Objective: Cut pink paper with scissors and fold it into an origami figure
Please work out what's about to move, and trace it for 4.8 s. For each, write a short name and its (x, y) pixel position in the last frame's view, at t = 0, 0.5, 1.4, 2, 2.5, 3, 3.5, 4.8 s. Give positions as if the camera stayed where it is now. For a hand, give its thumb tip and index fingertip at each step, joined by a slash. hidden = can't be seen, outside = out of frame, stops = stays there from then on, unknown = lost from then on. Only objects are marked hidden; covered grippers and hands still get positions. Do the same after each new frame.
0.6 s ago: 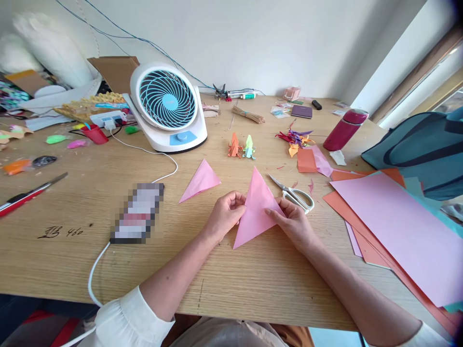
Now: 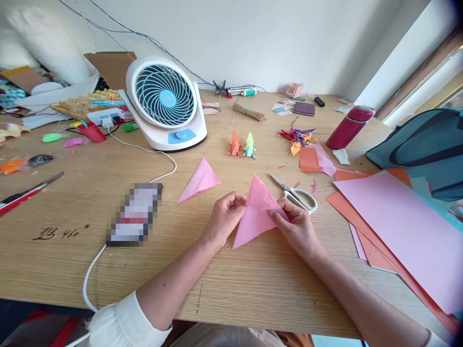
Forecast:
pink folded paper triangle: (258, 212) (260, 215) (256, 221) (250, 224) (251, 224) (248, 219) (249, 214) (274, 205)
left hand: (248, 210)/(247, 207) (254, 211)/(251, 212) (258, 206)/(259, 212) (257, 208)/(258, 214) (256, 206)/(259, 211) (254, 204)/(258, 205) (253, 203)/(254, 205) (258, 209)/(254, 204)
right hand: (268, 210)/(271, 217) (266, 213)/(267, 214) (272, 213)/(266, 212) (271, 218)/(258, 218) (276, 218)/(260, 217) (272, 223)/(254, 207) (268, 217)/(263, 200) (288, 197)/(285, 199)

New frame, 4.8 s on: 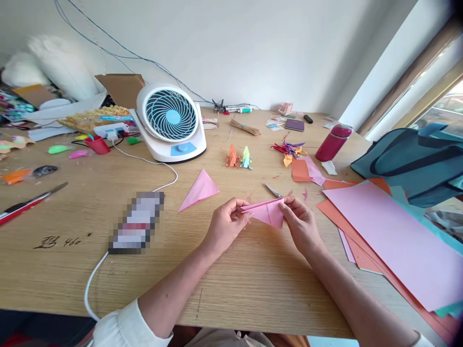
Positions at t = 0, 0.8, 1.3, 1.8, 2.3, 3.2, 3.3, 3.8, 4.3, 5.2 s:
pink folded paper triangle: (268, 211) (264, 214) (265, 224) (267, 224) (266, 226) (268, 225) (269, 225) (270, 228) (272, 218) (271, 221)
left hand: (254, 214)/(251, 210) (252, 210)/(249, 210) (258, 219)/(256, 221) (262, 221)/(256, 222) (261, 218)/(255, 222) (259, 219)/(255, 224) (259, 219)/(255, 224) (262, 226)/(262, 230) (255, 217)/(253, 225) (256, 220)/(255, 228)
right hand: (281, 203)/(279, 205) (277, 207)/(273, 203) (266, 221)/(266, 218) (271, 221)/(271, 225) (270, 220)/(271, 225) (272, 220)/(273, 226) (273, 220)/(273, 226) (269, 229)/(266, 230) (269, 219)/(270, 212) (265, 224)/(268, 226)

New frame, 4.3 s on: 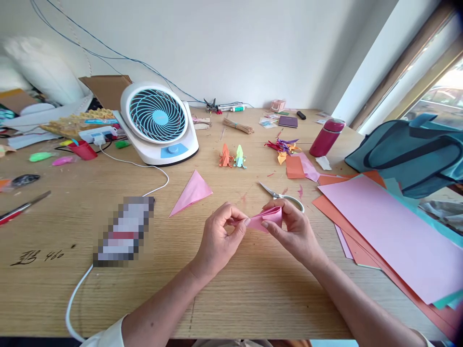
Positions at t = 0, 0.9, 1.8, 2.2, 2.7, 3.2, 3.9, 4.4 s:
pink folded paper triangle: (265, 219) (265, 222) (262, 225) (263, 231) (265, 230) (265, 226) stops
left hand: (247, 219)/(246, 227) (249, 222)/(248, 231) (256, 226)/(254, 231) (258, 229)/(257, 231) (258, 229)/(260, 232) (250, 225)/(257, 228) stops
right hand: (262, 220)/(264, 212) (259, 225)/(261, 228) (260, 226)/(263, 233) (257, 231)/(265, 239) (259, 229)/(262, 237) (260, 226)/(260, 230) (259, 225)/(254, 224) (259, 224)/(255, 224)

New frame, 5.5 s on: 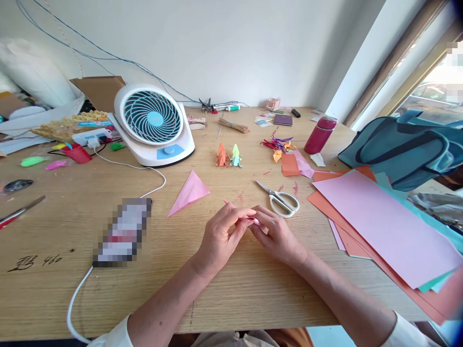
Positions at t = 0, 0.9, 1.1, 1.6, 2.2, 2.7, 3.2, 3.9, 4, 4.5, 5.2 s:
pink folded paper triangle: (254, 221) (255, 222) (255, 222) (237, 210) (246, 202) (239, 195) (234, 191) (238, 192) (238, 193) (239, 195) (242, 198)
left hand: (249, 221)/(255, 216) (250, 220)/(252, 221) (249, 219)/(251, 221) (230, 200)/(224, 204) (234, 202)/(228, 203) (230, 201)/(223, 203) (226, 200)/(222, 201) (236, 204)/(231, 206) (237, 205)/(231, 208) (239, 207)/(236, 210) (246, 211)/(240, 219)
right hand: (250, 224)/(244, 226) (252, 224)/(251, 226) (253, 223)/(252, 227) (259, 216)/(255, 196) (243, 218)/(247, 224) (246, 220)/(247, 214) (251, 215)/(249, 216) (260, 205)/(258, 211) (260, 205)/(258, 211) (263, 203)/(262, 210) (268, 201)/(268, 210)

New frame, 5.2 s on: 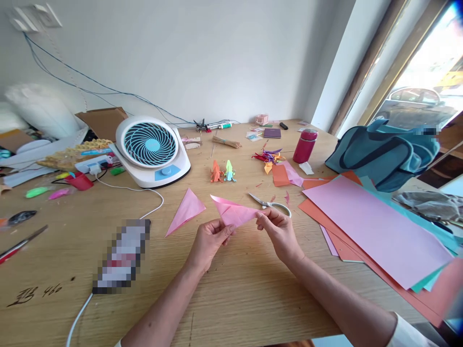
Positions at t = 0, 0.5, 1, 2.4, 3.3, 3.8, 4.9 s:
pink folded paper triangle: (234, 213) (234, 214) (234, 214) (242, 218) (239, 224) stops
left hand: (238, 225)/(234, 233) (238, 226)/(234, 233) (237, 226)/(234, 232) (242, 231)/(230, 239) (241, 230)/(239, 227) (243, 230)/(243, 227) (233, 224)/(234, 221)
right hand: (256, 214)/(258, 223) (256, 214)/(259, 223) (257, 215)/(259, 223) (242, 228)/(245, 232) (240, 235)/(240, 235) (246, 228)/(244, 231) (245, 228)/(243, 230)

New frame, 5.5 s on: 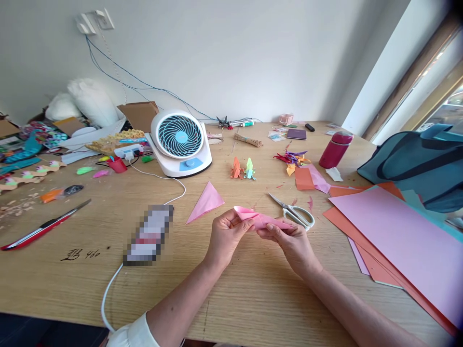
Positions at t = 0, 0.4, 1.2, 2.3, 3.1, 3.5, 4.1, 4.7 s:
left hand: (256, 220)/(254, 214) (255, 218)/(252, 212) (251, 216)/(247, 213) (250, 216)/(245, 214) (251, 217)/(246, 216) (254, 217)/(250, 218) (264, 228)/(258, 226) (264, 227)/(259, 226)
right hand: (268, 225)/(264, 226) (267, 226)/(263, 227) (265, 226)/(264, 228) (270, 223)/(268, 225) (269, 225)/(263, 225) (275, 219)/(276, 207) (265, 228)/(267, 235) (266, 229)/(268, 235)

